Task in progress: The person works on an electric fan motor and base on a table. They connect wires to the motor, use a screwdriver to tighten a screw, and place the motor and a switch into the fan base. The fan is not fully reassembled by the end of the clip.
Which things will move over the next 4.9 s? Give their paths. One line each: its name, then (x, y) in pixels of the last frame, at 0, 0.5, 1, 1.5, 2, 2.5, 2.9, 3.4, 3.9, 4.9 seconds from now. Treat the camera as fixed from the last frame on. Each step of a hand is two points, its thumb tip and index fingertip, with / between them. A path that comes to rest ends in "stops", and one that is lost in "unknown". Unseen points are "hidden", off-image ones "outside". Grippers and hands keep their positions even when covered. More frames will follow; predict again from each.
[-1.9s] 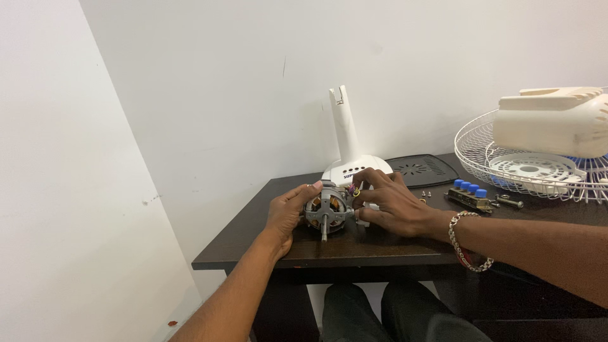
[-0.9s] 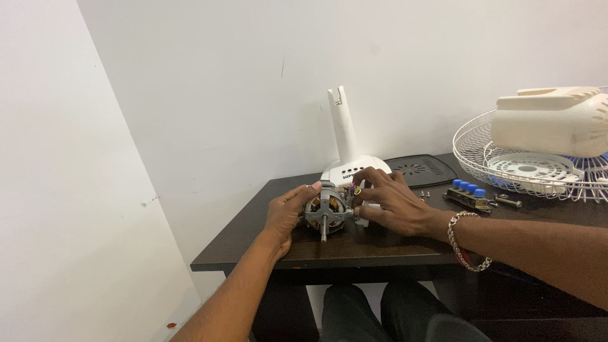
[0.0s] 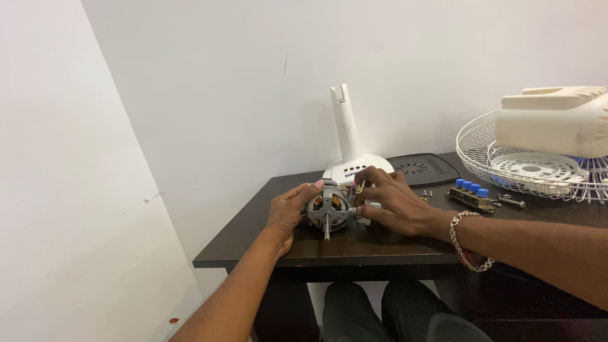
fan motor with white bracket and wires: (329, 209) (328, 209) (328, 208) (327, 208) (327, 208) (328, 206) (328, 208) (330, 206) (330, 205) (318, 196)
left hand: (321, 187)/(322, 193) (321, 187)/(321, 191) (320, 187)/(320, 191) (321, 186)/(320, 191) (320, 186)/(321, 191) (321, 184)/(322, 188) (320, 186)/(322, 192) (321, 184)/(323, 189) (316, 187)/(320, 191) (333, 208)/(298, 175)
right hand: (360, 213)/(360, 210) (362, 216)/(362, 210) (363, 218)/(362, 210) (364, 220)/(361, 208) (366, 220)/(364, 207) (360, 221)/(355, 205) (360, 218)/(357, 210) (363, 204)/(372, 187) (380, 218)/(379, 181) (335, 153)/(326, 140)

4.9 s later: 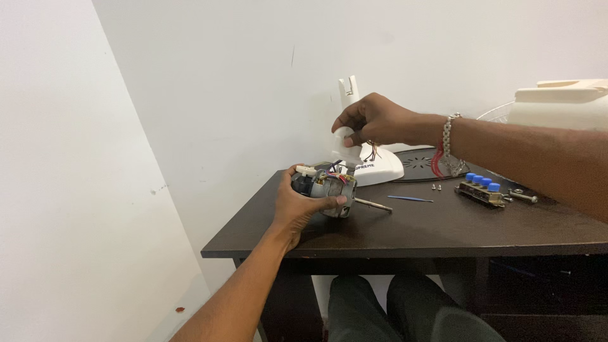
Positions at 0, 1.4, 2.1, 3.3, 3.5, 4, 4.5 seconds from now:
fan motor with white bracket and wires: (327, 190) (344, 195) stops
left hand: (342, 202)/(307, 169) (338, 196)/(325, 187) (341, 155)/(325, 150) (334, 169)/(330, 156) (331, 167)/(332, 159) stops
right hand: (345, 147)/(336, 133) (336, 135)/(326, 139) (367, 152)/(353, 119) (353, 195)/(378, 149) (342, 200)/(376, 150) (346, 197)/(374, 153) (352, 199)/(374, 151)

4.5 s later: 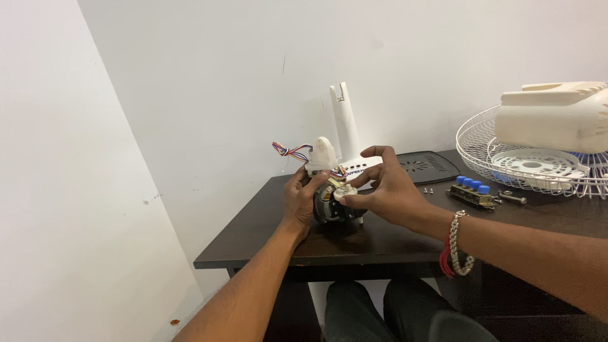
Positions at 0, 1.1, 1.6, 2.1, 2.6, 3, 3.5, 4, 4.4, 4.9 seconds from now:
left hand: (325, 174)/(323, 167) (328, 177)/(318, 164) (325, 175)/(323, 163) (327, 177)/(325, 167) (326, 179)/(324, 166) (328, 179)/(327, 168) (329, 181)/(325, 168) (327, 175)/(327, 171) (327, 186)/(327, 172) (336, 191)/(317, 170)
right hand: (344, 204)/(364, 156) (338, 209)/(353, 163) (340, 208)/(348, 190) (344, 207)/(350, 187) (343, 205)/(359, 161) (338, 208)/(364, 158) (342, 208)/(361, 159) (342, 204)/(361, 160) (348, 172)/(350, 131) (330, 153)/(338, 149)

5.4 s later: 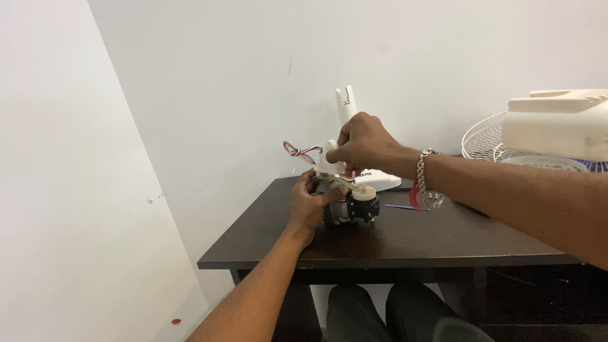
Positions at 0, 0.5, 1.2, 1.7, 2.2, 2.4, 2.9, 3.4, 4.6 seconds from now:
right hand: (334, 160)/(346, 157) (341, 165)/(346, 161) (353, 207)/(358, 200) (354, 210)/(357, 202) (353, 209)/(357, 199) (354, 209)/(359, 197) (353, 216)/(360, 202) (352, 214)/(359, 198) (352, 209)/(362, 194)

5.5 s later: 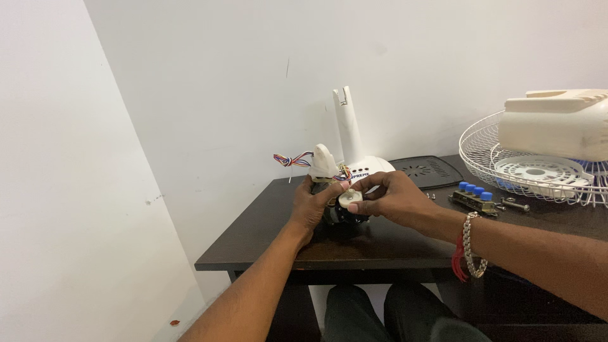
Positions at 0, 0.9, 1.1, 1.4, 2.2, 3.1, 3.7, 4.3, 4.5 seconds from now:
switch with four blue buttons: (474, 199) (474, 199) (474, 199) (468, 200) (463, 207) stops
small screw: hidden hidden hidden hidden hidden (387, 157) (355, 177) stops
right hand: (353, 211)/(356, 195) (454, 155)/(441, 146) (463, 174)/(463, 171) (459, 183)/(462, 182) (471, 186)/(464, 187) (395, 159)/(388, 158) (362, 176)/(360, 173) (364, 182)/(360, 177) (366, 180)/(359, 176)

